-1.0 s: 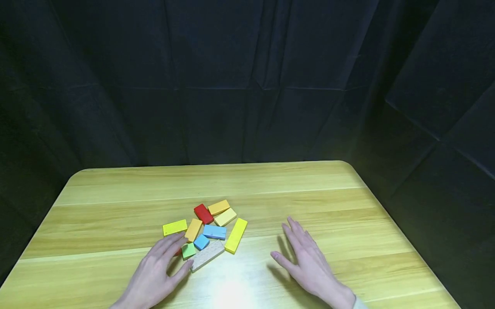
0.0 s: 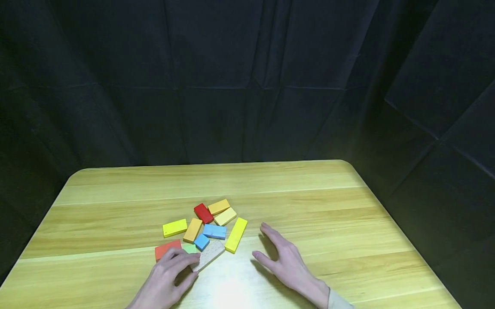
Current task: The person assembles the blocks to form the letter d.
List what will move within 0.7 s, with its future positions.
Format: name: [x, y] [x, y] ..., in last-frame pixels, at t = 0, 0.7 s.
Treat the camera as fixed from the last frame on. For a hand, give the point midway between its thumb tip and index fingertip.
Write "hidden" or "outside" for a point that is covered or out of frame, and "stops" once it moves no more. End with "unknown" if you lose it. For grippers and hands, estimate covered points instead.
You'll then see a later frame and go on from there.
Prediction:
left hand: [211, 261] [217, 270]

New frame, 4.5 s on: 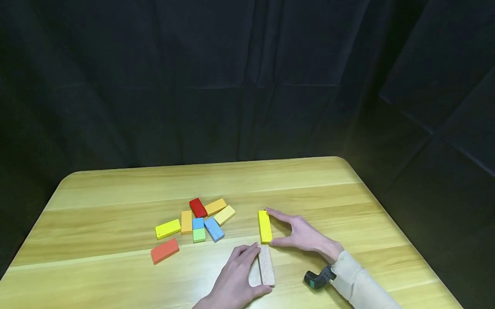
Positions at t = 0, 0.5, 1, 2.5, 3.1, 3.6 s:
left hand: [274, 260] [278, 256] [278, 256] [279, 255] [271, 252] [247, 237]
right hand: [276, 222] [274, 218] [272, 219] [274, 236] stops

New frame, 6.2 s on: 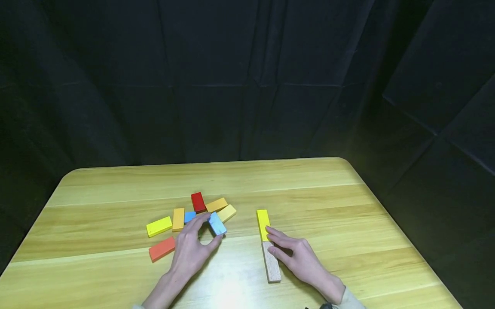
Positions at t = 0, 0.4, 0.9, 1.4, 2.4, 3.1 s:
blue rectangular block: [217, 224] [235, 222] [248, 213] [255, 205] [259, 202] [259, 202]
left hand: [228, 222] [245, 219] [257, 209] [264, 200] [267, 197] [266, 197]

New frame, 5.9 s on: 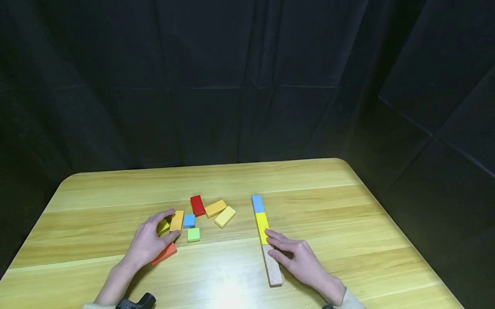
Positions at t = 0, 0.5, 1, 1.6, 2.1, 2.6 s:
orange rectangular block: [177, 221] [177, 221] [177, 221] [177, 220] [176, 216] [192, 214]
left hand: [190, 217] [190, 217] [190, 217] [189, 217] [188, 214] [203, 213]

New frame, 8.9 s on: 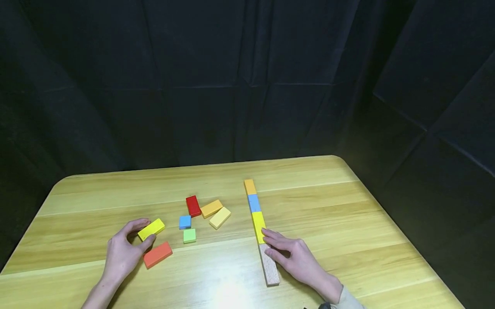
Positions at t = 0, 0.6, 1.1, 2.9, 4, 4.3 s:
short yellow block: [151, 229] [151, 228] [150, 226] [216, 231] [238, 229] [237, 227]
left hand: [166, 225] [165, 224] [164, 222] [227, 227] [248, 224] [247, 221]

